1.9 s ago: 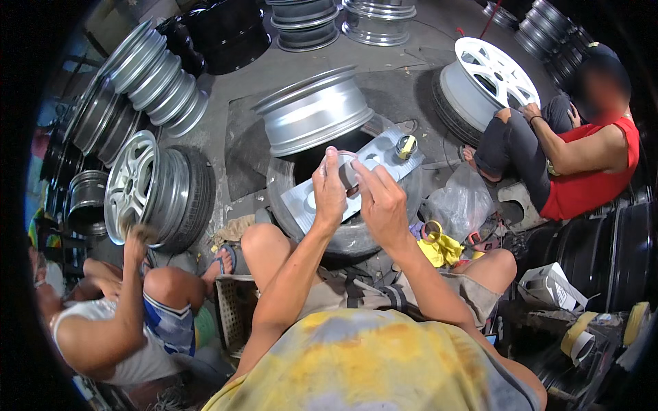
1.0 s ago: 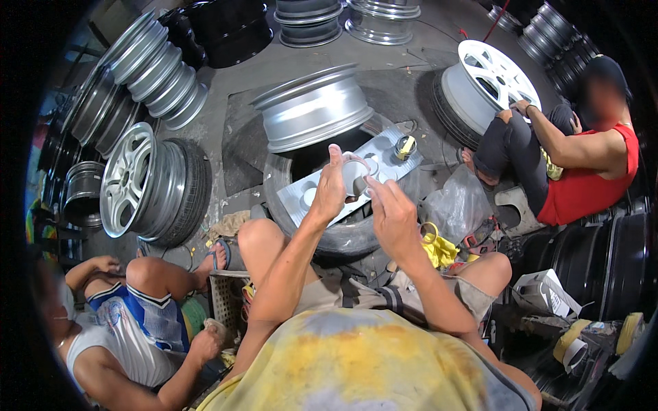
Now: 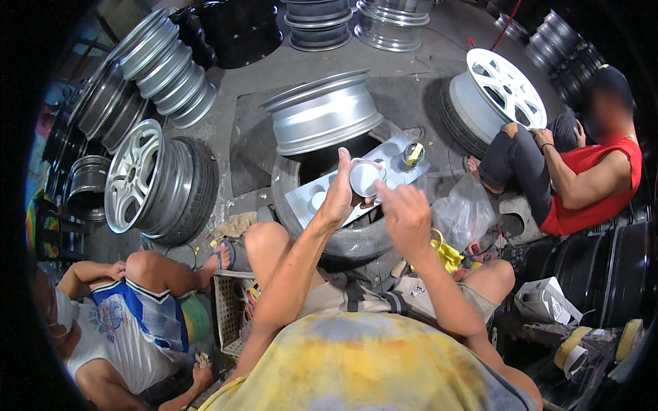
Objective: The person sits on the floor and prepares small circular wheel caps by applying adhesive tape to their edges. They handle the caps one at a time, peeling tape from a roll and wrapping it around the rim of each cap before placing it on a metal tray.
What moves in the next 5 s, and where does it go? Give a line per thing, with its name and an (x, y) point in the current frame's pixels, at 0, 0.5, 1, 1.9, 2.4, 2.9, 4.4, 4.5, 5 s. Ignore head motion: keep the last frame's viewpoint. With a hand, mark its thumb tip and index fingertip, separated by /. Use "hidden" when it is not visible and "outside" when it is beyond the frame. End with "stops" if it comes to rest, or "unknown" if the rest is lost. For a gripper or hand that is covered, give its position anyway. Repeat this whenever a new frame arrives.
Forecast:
round gray wheel cap: (366, 179) (367, 181) (373, 188) (374, 195) (375, 194) (357, 172) (364, 182) (365, 181) (372, 187)
small piece of sandpaper: hidden hidden hidden hidden hidden (393, 188) (377, 176) (378, 190) (406, 162)
left hand: (338, 149)/(380, 174) (336, 148)/(383, 170) (345, 152)/(387, 183) (361, 157)/(390, 190) (362, 158)/(388, 183) (374, 164)/(371, 161) (344, 155)/(372, 173) (344, 156)/(370, 170) (363, 158)/(381, 170)
right hand: (380, 202)/(376, 186) (367, 205)/(361, 186) (383, 206)/(377, 190) (386, 223)/(378, 209) (393, 196)/(387, 182) (395, 196)/(399, 190) (382, 182)/(382, 176) (381, 194)/(382, 187) (403, 171)/(403, 167)

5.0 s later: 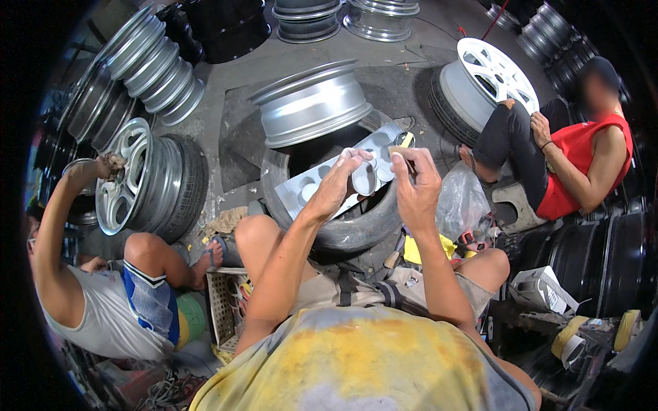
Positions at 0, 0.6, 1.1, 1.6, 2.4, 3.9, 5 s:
round gray wheel cap: (363, 178) (354, 158) (362, 158) (357, 176) (368, 167) (360, 178) (362, 178)
small piece of sandpaper: (397, 151) (401, 168) (383, 154) (372, 164) (385, 172) hidden hidden
left hand: (352, 148)/(371, 159) (363, 155)/(365, 143) (372, 164)/(367, 153) (371, 180)/(370, 171) (378, 174)/(377, 168) (373, 179)/(363, 179) (374, 182)/(366, 178)
right hand: (394, 161)/(394, 156) (399, 172)/(400, 166) (379, 159)/(372, 157) (384, 173)/(377, 161) (386, 170)/(379, 168) (387, 183)/(380, 165) (384, 188)/(379, 172)

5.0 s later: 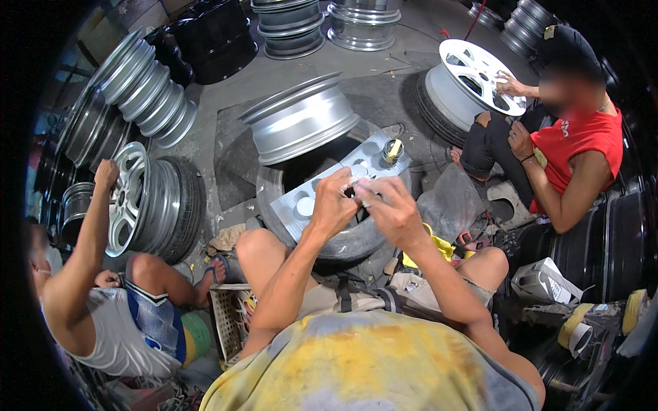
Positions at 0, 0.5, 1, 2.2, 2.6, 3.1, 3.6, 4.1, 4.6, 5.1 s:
round gray wheel cap: (353, 187) (354, 182) (339, 180) (357, 199) (349, 193) (349, 187) (348, 183) (354, 186) (351, 191) (372, 190)
small piece of sandpaper: hidden (374, 187) (353, 194) hidden hidden (364, 192) (359, 198) (384, 160) (361, 181) (390, 180)
left hand: (365, 190)/(357, 187) (362, 177)/(352, 185) (321, 157)/(346, 167) (341, 159)/(370, 187) (329, 157)/(358, 183) (330, 158)/(355, 175) (335, 161)/(355, 168) (337, 162)/(369, 174) (332, 169)/(358, 193) (378, 197)/(370, 196)
right hand: (375, 196)/(368, 180) (377, 191)/(374, 184) (358, 202)/(360, 191) (368, 209)/(357, 190) (364, 219)/(352, 205) (370, 208)/(363, 192) (362, 205)/(360, 197) (375, 166)/(371, 160) (366, 193)/(362, 179) (386, 181)/(385, 174)

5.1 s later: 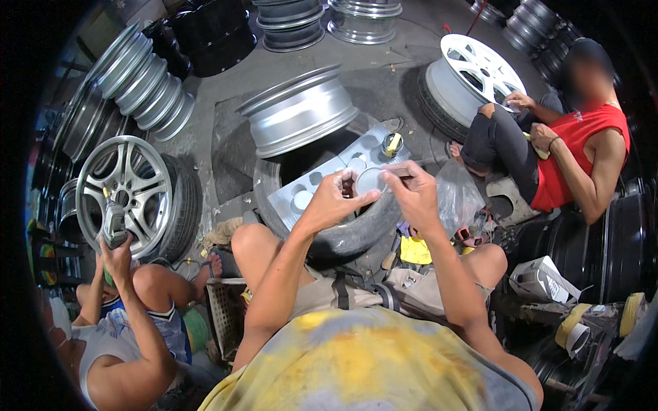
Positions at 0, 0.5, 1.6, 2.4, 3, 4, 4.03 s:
round gray wheel cap: (370, 184) (351, 186) (352, 182) (343, 179) (345, 180) (328, 175) (329, 172)
small piece of sandpaper: (388, 174) hidden hidden (357, 182) hidden (401, 208) (403, 211)
left hand: (375, 191)/(367, 190) (364, 187)/(362, 178) (360, 185)/(356, 182) (321, 150)/(347, 168) (330, 154)/(353, 172) (341, 183)/(332, 172) (342, 178)/(333, 170)
right hand: (384, 175)/(383, 168) (371, 192)/(363, 178) (371, 190)/(366, 174) (362, 191)/(360, 180) (361, 208)/(351, 194) (393, 210)/(403, 211) (394, 217)/(405, 218)

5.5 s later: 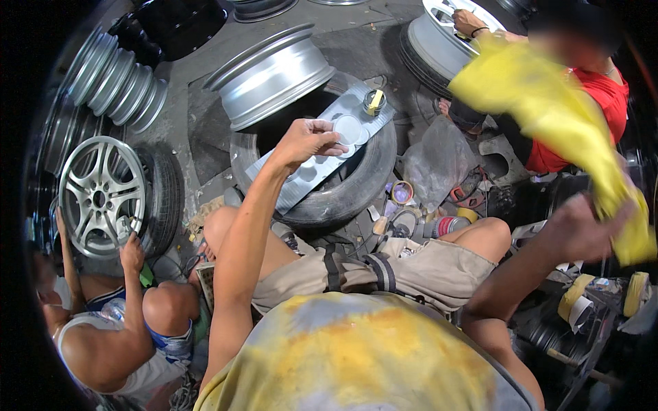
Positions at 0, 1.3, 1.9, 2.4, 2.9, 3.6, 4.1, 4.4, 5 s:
round gray wheel cap: (347, 130) (300, 131) (299, 137) (292, 140) (304, 154) stops
round gray wheel cap: (284, 170) (284, 170) (284, 170) (284, 170) (284, 170) (324, 148) (310, 135) (303, 117) (295, 144)
yellow cloth: (550, 113) (342, 138) (306, 136) (353, 236) (360, 244) (342, 120) (327, 122) (325, 154) (355, 216)
left hand: (341, 133)/(341, 136) (289, 130)/(299, 136) (293, 124)/(303, 131) (296, 141)/(296, 138) (298, 175)/(287, 161) (324, 126)/(342, 133) (312, 114)/(334, 115) (299, 104)/(315, 112) (304, 147)/(298, 144)
right hand: (566, 163)/(568, 152) (349, 124)/(353, 116) (300, 119)/(312, 116) (342, 228)/(343, 228) (361, 252)/(364, 243) (335, 130)/(346, 127) (311, 123)/(324, 129) (308, 162)/(323, 164) (344, 206)/(358, 208)

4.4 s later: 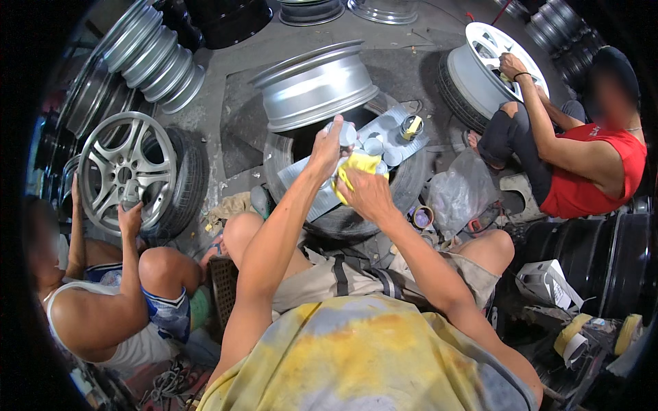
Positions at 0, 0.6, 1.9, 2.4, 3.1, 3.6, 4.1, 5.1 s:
round gray wheel cap: (344, 134) (326, 156) (314, 181) (314, 181) hidden hidden hidden hidden
round gray wheel cap: (393, 156) (393, 156) (367, 156) (331, 129) (302, 155) (340, 164) (364, 158) (314, 140)
yellow cloth: (359, 172) (378, 234) (380, 156) (392, 185) (391, 217) (386, 194) (375, 159) (364, 251)
left hand: (338, 118)/(352, 129) (333, 160)/(327, 155) (358, 136)/(377, 140) (339, 126)/(340, 127) (323, 166)/(317, 155) (347, 151)/(345, 155) (352, 137)/(376, 142) (311, 110)/(326, 122)
right hand: (341, 176)/(354, 180) (367, 222)/(379, 226) (370, 131)/(381, 141) (387, 175)/(398, 179) (378, 214)/(390, 218) (388, 177)/(393, 182) (366, 137)/(375, 144) (334, 179)/(338, 156)

